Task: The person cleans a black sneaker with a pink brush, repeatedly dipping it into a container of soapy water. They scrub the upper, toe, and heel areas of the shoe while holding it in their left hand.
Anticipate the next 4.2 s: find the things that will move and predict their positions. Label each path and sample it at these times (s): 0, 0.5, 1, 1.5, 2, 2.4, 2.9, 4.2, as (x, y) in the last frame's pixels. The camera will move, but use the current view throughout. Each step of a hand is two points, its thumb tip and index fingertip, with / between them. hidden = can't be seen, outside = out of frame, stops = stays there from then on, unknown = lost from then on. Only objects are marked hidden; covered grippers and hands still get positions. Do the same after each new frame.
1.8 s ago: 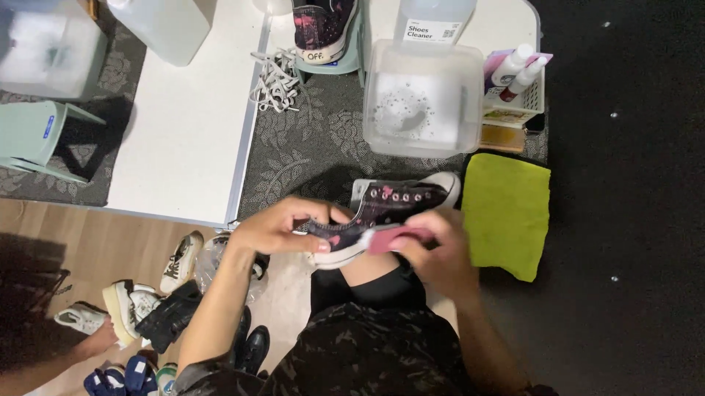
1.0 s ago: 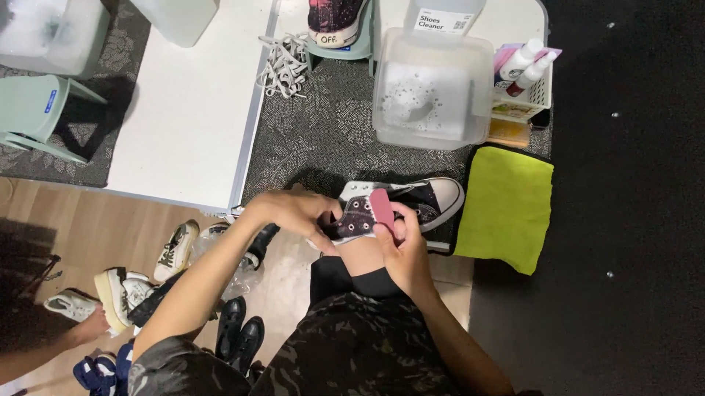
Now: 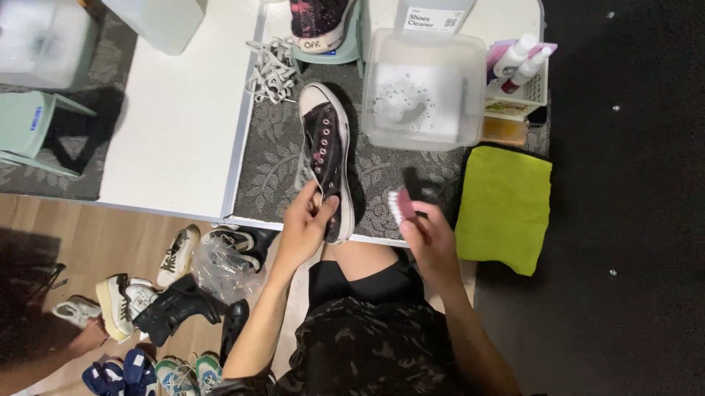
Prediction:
black sneaker with pink splatter: (328, 160) (324, 162) (346, 176) (358, 176) (360, 176) (359, 177) (353, 182) (364, 188)
pink scrub brush: (403, 206) (398, 203) (420, 209) (408, 199) (406, 195) (425, 174) (436, 173) (416, 189)
left hand: (333, 197)/(333, 177) (333, 185)/(334, 203) (376, 189)/(383, 180) (392, 180)/(413, 189) (374, 176)/(416, 177) (367, 192)/(419, 189) (355, 193)/(410, 188) (370, 202)/(422, 185)
right hand: (405, 222)/(410, 204) (393, 219)/(399, 200) (418, 226)/(433, 196) (410, 212)/(418, 189) (417, 214)/(417, 188) (427, 198)/(432, 174) (435, 201)/(437, 179) (416, 212)/(424, 189)

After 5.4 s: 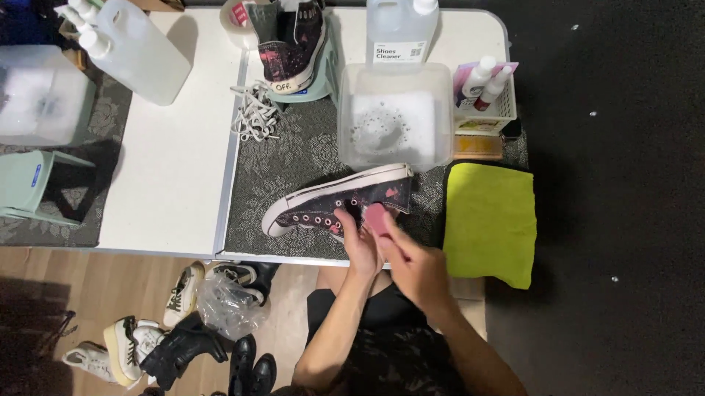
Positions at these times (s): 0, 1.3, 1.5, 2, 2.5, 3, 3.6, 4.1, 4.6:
black sneaker with pink splatter: (338, 204) (337, 201) (336, 208) (303, 205) (282, 227) (281, 231) (352, 218) (351, 212) (353, 211)
pink scrub brush: (378, 221) (379, 199) (424, 215) (363, 214) (394, 149) (392, 120) (392, 112) (391, 99) (404, 112)
left hand: (342, 219)/(381, 206) (342, 214)/(383, 196) (336, 221)/(337, 226) (268, 210)/(280, 179) (267, 218)/(247, 203) (254, 226)/(245, 210) (285, 207)/(304, 196) (342, 214)/(349, 206) (345, 225)/(340, 202)
right hand: (384, 243)/(382, 224) (393, 224)/(386, 200) (439, 236)/(441, 213) (374, 234)/(371, 216) (381, 153)/(409, 147) (401, 120)/(411, 125) (410, 125)/(407, 123) (417, 116)/(413, 121) (443, 119)/(435, 109)

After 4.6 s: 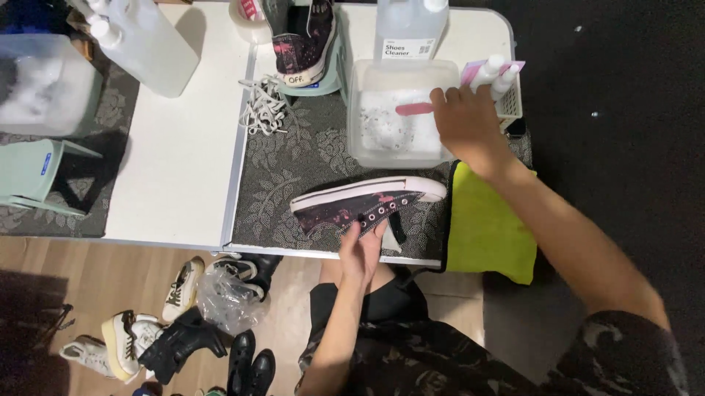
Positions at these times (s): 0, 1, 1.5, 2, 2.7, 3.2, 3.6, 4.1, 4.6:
pink scrub brush: (416, 108) (428, 121) (436, 173) (380, 206) (408, 197) (426, 208) (434, 196) (405, 195) (421, 189)
left hand: (358, 218)/(352, 195) (372, 204)/(363, 193) (361, 202)/(378, 181) (359, 216)/(381, 196) (355, 219)/(372, 193) (388, 212)/(407, 201) (384, 198)/(386, 206) (388, 185)/(395, 187) (367, 191)/(389, 176)
right hand: (455, 115)/(447, 106) (465, 133)/(449, 119) (452, 209)/(443, 193) (380, 232)/(387, 204) (415, 217)/(409, 198) (421, 228)/(442, 201) (437, 208)/(439, 200) (414, 207)/(408, 192) (424, 201)/(426, 182)

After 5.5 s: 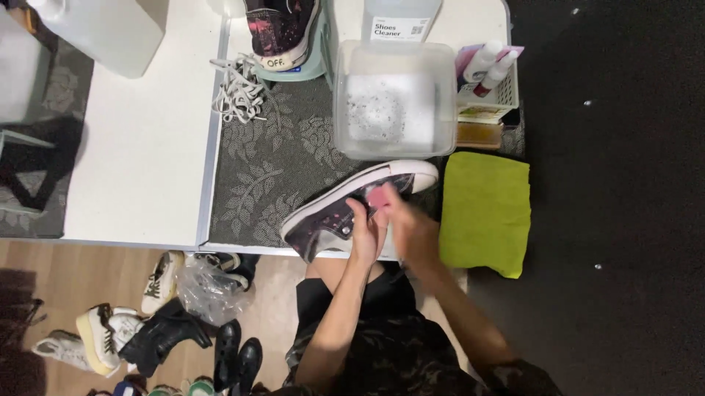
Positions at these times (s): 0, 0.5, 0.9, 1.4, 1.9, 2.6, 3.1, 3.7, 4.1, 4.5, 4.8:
black sneaker with pink splatter: (352, 206) (352, 200) (351, 202) (353, 204) (354, 212) (348, 211) (351, 208) (346, 210) (339, 208) stops
pink scrub brush: (379, 199) (403, 182) (356, 202) (357, 207) (373, 200) (378, 193) (382, 183) (369, 195) (348, 226) (345, 221) (345, 198)
left hand: (355, 201)/(387, 183) (353, 209)/(346, 181) (354, 212)/(351, 204) (365, 240)/(363, 232) (373, 252)/(369, 254) (315, 211)/(357, 194) (317, 214)/(364, 202) (315, 218)/(357, 193) (312, 214)/(349, 213) (319, 213)/(322, 215) (330, 241)/(336, 244)
right hand: (391, 211)/(387, 197) (401, 197)/(413, 168) (362, 221)/(360, 188) (369, 229)/(366, 197) (376, 214)/(369, 189) (387, 215)/(383, 180) (387, 209)/(386, 199) (374, 212)/(364, 182) (355, 246)/(346, 221) (354, 240)/(352, 211) (345, 217)/(346, 192)

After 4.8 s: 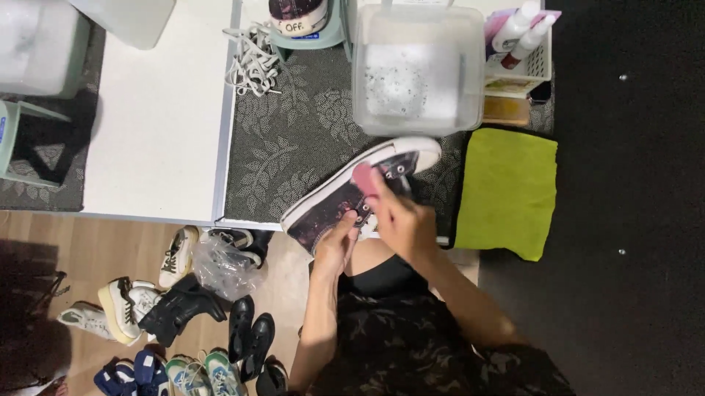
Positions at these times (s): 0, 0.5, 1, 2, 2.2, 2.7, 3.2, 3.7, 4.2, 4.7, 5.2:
black sneaker with pink splatter: (352, 194) (352, 196) (351, 199) (345, 183) (349, 188) (349, 191) (353, 196) (350, 193) (347, 195) (345, 191) (345, 209)
pink scrub brush: (367, 181) (424, 97) (396, 98) (406, 79) (417, 62) (446, 64) (461, 65) (438, 75) (346, 198) (347, 194) (385, 182)
left hand: (348, 226)/(354, 229) (343, 208)/(341, 192) (343, 216)/(342, 192) (337, 186)/(339, 171) (345, 194)/(345, 181) (342, 203)/(344, 195) (345, 211)/(347, 200) (342, 204)/(342, 188) (342, 215)/(347, 193) (296, 190)/(332, 180) (314, 215)/(353, 189)
right hand: (366, 201)/(368, 175) (433, 110)/(430, 85) (390, 104)/(401, 112) (404, 102)/(412, 70) (425, 84)/(423, 64) (465, 63)/(463, 68) (489, 51)/(498, 53) (455, 107)/(451, 81) (366, 216)/(353, 180) (365, 213)/(353, 182) (385, 208)/(385, 196)

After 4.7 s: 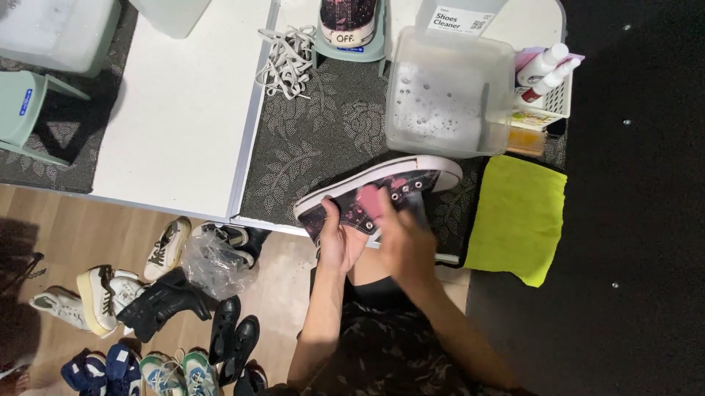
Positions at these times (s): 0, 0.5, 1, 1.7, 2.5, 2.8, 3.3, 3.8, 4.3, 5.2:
black sneaker with pink splatter: (369, 199) (366, 217) (362, 219) (359, 218) (348, 208) (337, 194) (328, 203) (340, 203) (343, 202) (350, 199)
pink scrub brush: (372, 202) (408, 194) (391, 204) (405, 190) (437, 211) (368, 203) (323, 200) (365, 196) (364, 209) (364, 205)
left hand: (320, 194)/(357, 187) (335, 220)/(375, 198) (339, 225)/(384, 203) (347, 213)/(354, 211) (355, 221)/(347, 232) (332, 211)/(302, 198) (270, 193)/(284, 182) (302, 213)/(336, 187) (311, 226)/(344, 208) (339, 222)/(371, 244)
right hand: (388, 223)/(381, 191) (405, 220)/(406, 208) (402, 229)/(395, 202) (414, 213)/(413, 188) (441, 237)/(455, 192) (373, 224)/(371, 187) (335, 217)/(324, 180) (379, 209)/(364, 180) (383, 212)/(366, 187) (381, 211)/(369, 185)

